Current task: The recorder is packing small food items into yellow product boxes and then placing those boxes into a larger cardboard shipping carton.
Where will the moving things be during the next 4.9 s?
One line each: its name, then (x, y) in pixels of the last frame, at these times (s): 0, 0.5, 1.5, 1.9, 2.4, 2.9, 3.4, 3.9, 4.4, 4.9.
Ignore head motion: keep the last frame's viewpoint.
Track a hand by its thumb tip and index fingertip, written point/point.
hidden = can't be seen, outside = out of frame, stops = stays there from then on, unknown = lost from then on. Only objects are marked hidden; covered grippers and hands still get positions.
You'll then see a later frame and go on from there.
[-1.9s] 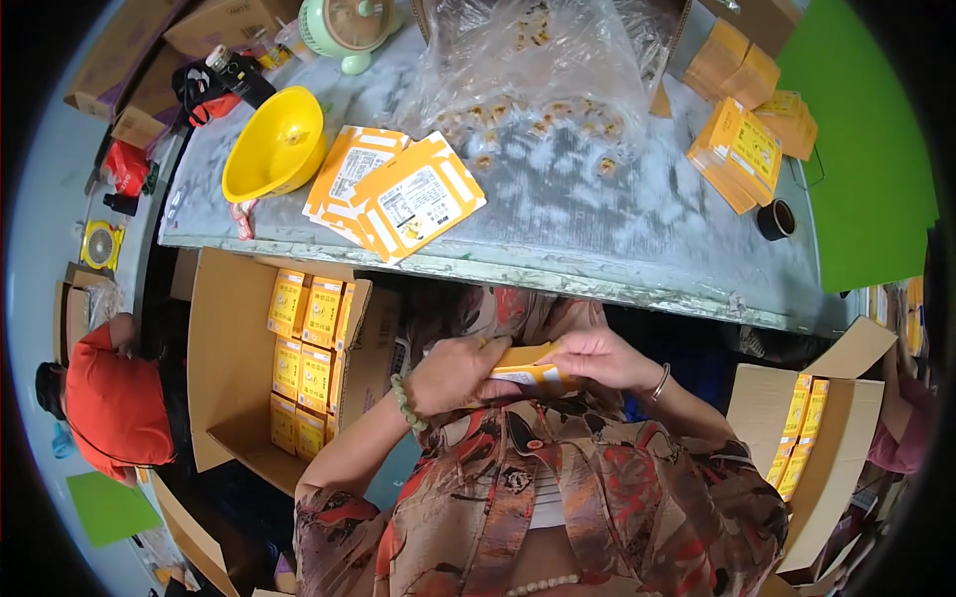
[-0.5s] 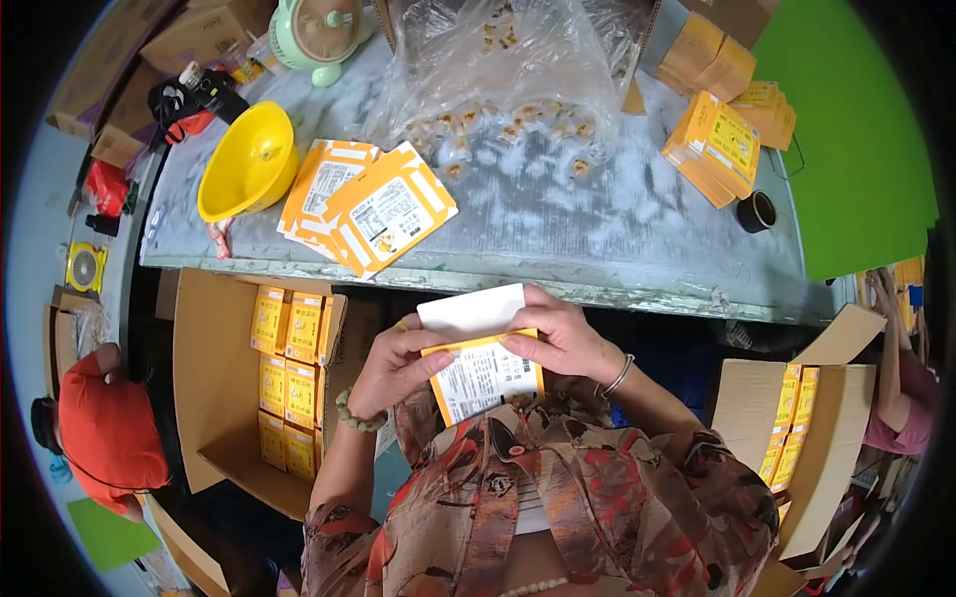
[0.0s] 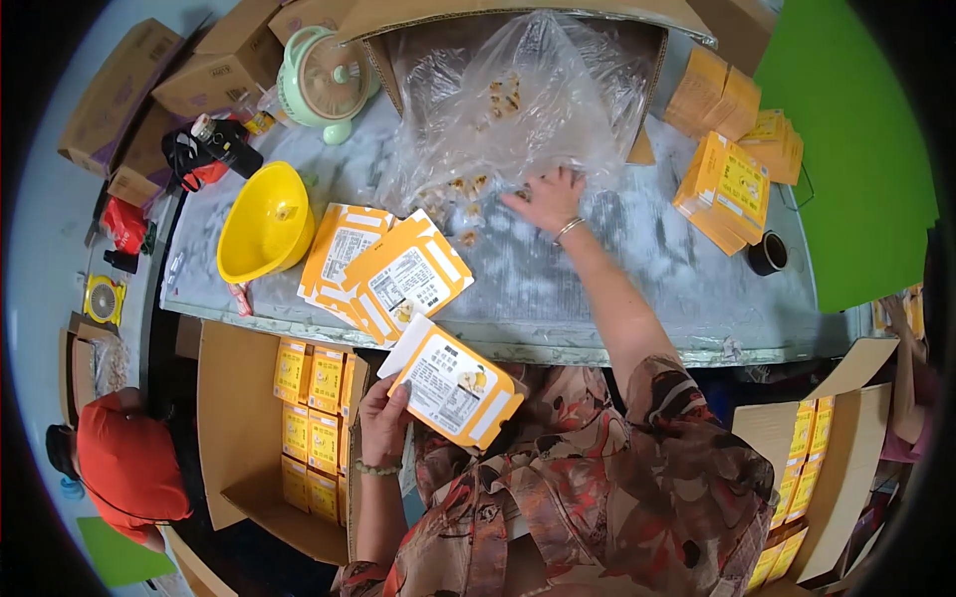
yellow product box: (453, 387) (451, 331) (447, 329) (446, 319) (508, 281) (541, 279) (422, 326) (436, 323) (454, 283) (514, 260)
handful of wrapped candies: (538, 194) (567, 268) (605, 276) (619, 278) (604, 287) (600, 292) hidden hidden hidden hidden
handful of wrapped candies: hidden hidden hidden hidden hidden hidden (540, 196) (556, 259) (569, 271) (571, 268)
left hand: (403, 387)/(406, 371) (399, 342)/(406, 333) (392, 343)/(400, 333) (395, 337)/(401, 326) (459, 295)/(453, 288) (490, 297)/(491, 291) (377, 368)/(389, 349) (388, 357)/(402, 345) (411, 310)/(412, 302) (471, 271)/(470, 266)
right hand: (514, 201)/(527, 180) (585, 287)/(583, 250) (619, 294)/(614, 267) (553, 317)/(542, 299) (628, 319)/(621, 247) (580, 308)/(579, 265) (527, 232)/(532, 198) (542, 239)/(540, 215) (574, 288)/(568, 241) (569, 296)/(563, 253)

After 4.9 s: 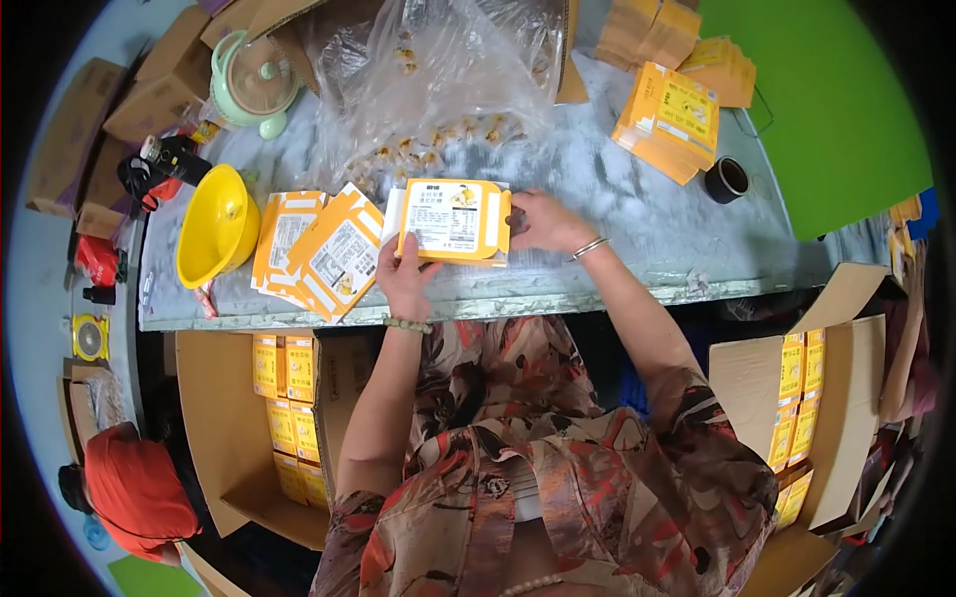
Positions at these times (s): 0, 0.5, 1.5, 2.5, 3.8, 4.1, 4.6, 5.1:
yellow product box: (453, 221) (469, 241) (457, 389) (459, 394) (308, 373) (317, 359) (295, 367) (295, 367)
left hand: (409, 238)/(410, 233) (421, 316)/(404, 287) (412, 381)/(421, 365) (444, 426)/(430, 398) (309, 390)/(310, 408) (324, 377)/(326, 378) (348, 309)/(327, 287) (361, 297)/(346, 276)
right hand: (514, 250)/(504, 207) (512, 244)/(516, 234) (489, 363)/(470, 341) (487, 416)/(469, 376) (465, 289)/(454, 270) (470, 280)/(467, 266) (388, 211)/(391, 195) (379, 215)/(384, 194)

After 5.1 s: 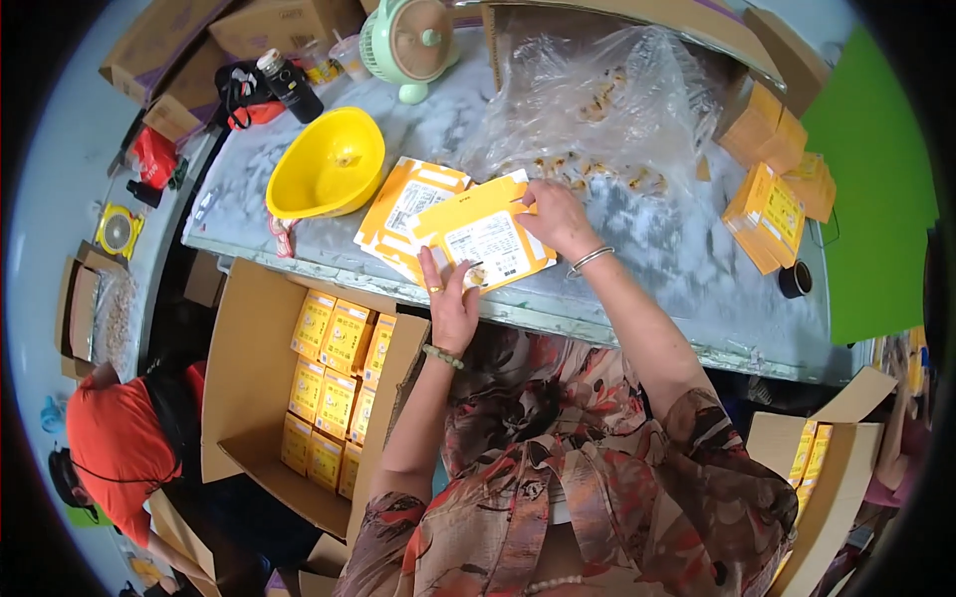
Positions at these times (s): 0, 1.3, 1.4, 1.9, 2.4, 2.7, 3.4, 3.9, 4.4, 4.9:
yellow product box: (487, 236) (573, 335) (572, 357) (568, 388) (553, 387) (519, 340) (517, 287) (521, 280) (517, 282) (529, 260)
handful of wrapped candies: hidden hidden hidden hidden hidden (577, 176) (656, 273) (656, 273) (656, 273) (664, 275)
left hand: (471, 289)/(468, 264) (557, 351)/(542, 318) (547, 356)/(525, 317) (522, 349)/(532, 348) (518, 379)/(524, 370) (470, 343)/(476, 332) (464, 294)/(469, 288) (466, 287)/(471, 283) (463, 291)/(468, 285) (478, 265)/(479, 263)
right hand: (520, 218)/(529, 200) (632, 310)/(643, 281) (607, 339)/(620, 299) (603, 355)/(593, 331) (578, 336)/(575, 322) (540, 214)/(541, 194) (678, 260)/(681, 239) (620, 236)/(621, 211) (634, 209)/(626, 198) (640, 297)/(637, 237)

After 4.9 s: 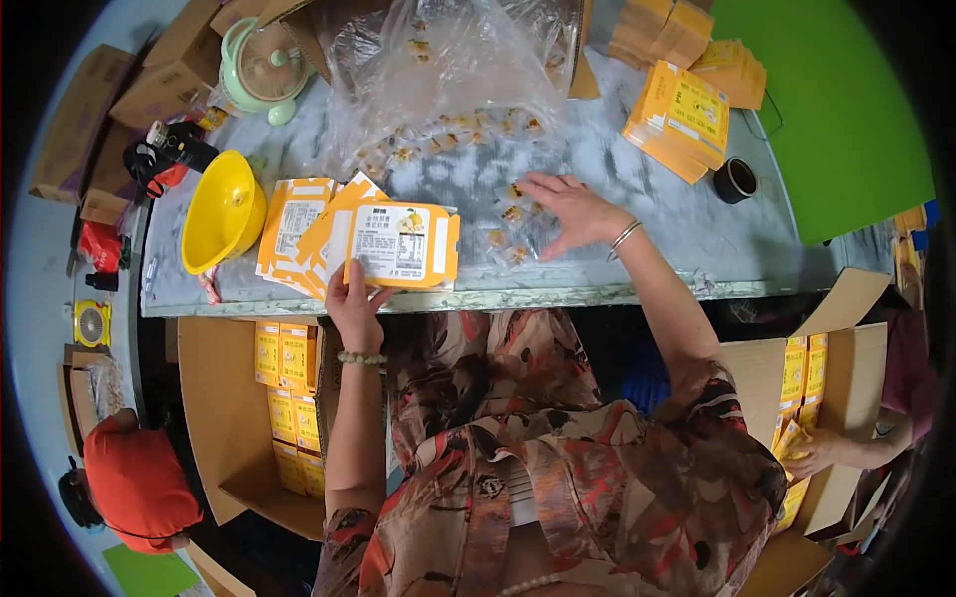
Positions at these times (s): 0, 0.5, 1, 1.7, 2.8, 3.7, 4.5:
yellow product box: (397, 245) (455, 222) (416, 217) (382, 260) (396, 257) (470, 223) (500, 276)
handful of wrapped candies: hidden hidden hidden (466, 200) (522, 207) (563, 233) hidden
left hand: (352, 265)/(358, 262) (409, 241)/(417, 239) (377, 261)/(396, 247) (341, 299)/(354, 290) (352, 292)/(365, 286) (426, 239)/(427, 235) (424, 308)/(401, 259)
right hand: (541, 246)/(517, 183) (503, 250)/(499, 201) (450, 219)/(433, 174) (481, 225)/(466, 196) (535, 226)/(537, 201) (594, 268)/(587, 204) (516, 247)/(526, 238)

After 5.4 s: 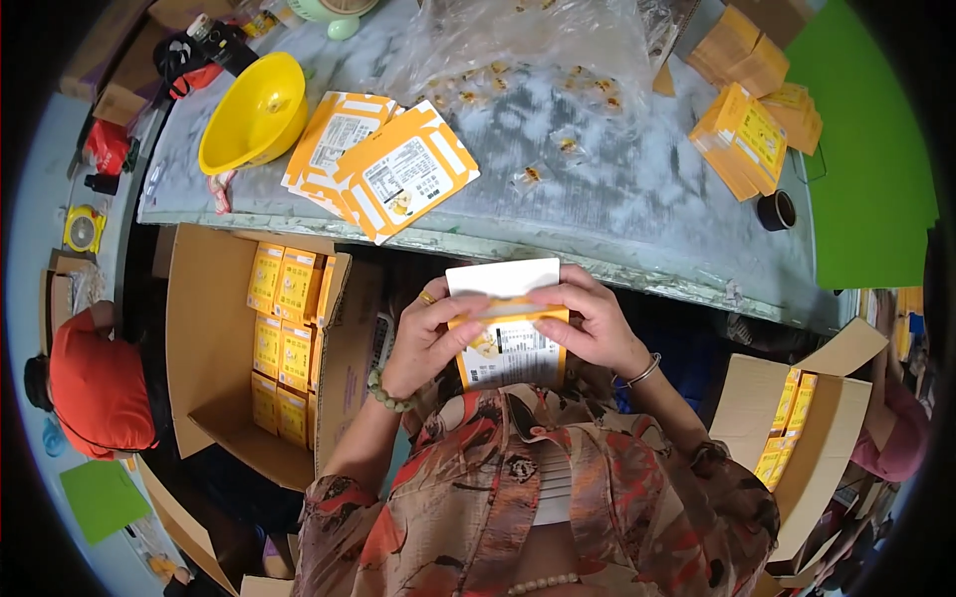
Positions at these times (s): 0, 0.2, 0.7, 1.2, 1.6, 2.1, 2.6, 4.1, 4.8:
yellow product box: (508, 331) (510, 334) (425, 299) (283, 347) (335, 304) (338, 304) (321, 292) stops
yellow product box: (405, 172) (405, 172) (405, 172) (405, 172) (405, 172) (405, 172) (406, 173) (437, 175) (499, 291)
left hand: (475, 318)/(481, 300) (486, 336)/(487, 316) (368, 257)/(427, 248) (281, 370)/(283, 364) (329, 328)/(344, 330) (332, 334)/(326, 337) (376, 228)/(366, 206) (438, 220)/(389, 170) (489, 305)/(476, 269)
right hand: (544, 316)/(535, 296) (538, 335)/(537, 319) (483, 365)/(421, 309) (529, 231)/(517, 202) (530, 233)/(523, 214) (508, 196)/(509, 188) (458, 151)/(470, 151) (487, 159)/(480, 150) (571, 260)/(576, 232)

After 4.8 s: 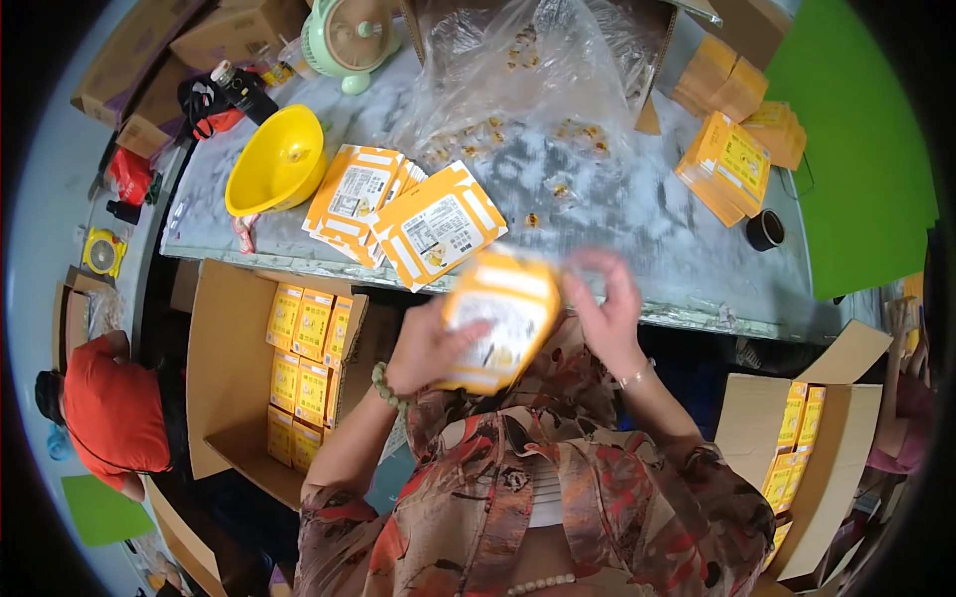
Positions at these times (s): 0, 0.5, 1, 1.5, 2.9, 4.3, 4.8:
yellow product box: (497, 322) (503, 346) (480, 336) (480, 254) (450, 247) (552, 226) (468, 238)
handful of wrapped candies: hidden hidden hidden (518, 159) (611, 253) (594, 250) hidden
left hand: (490, 336)/(479, 305) (454, 309)/(469, 304) (451, 333)/(457, 315) (438, 261)/(440, 249) (393, 264)/(402, 254) (502, 241)/(498, 233) (411, 269)/(424, 257)
right hand: (562, 294)/(566, 269) (536, 312)/(527, 289) (507, 202)/(503, 198) (505, 178)/(510, 168) (604, 235)/(601, 220) (581, 260)/(583, 226) (589, 195)/(598, 174)

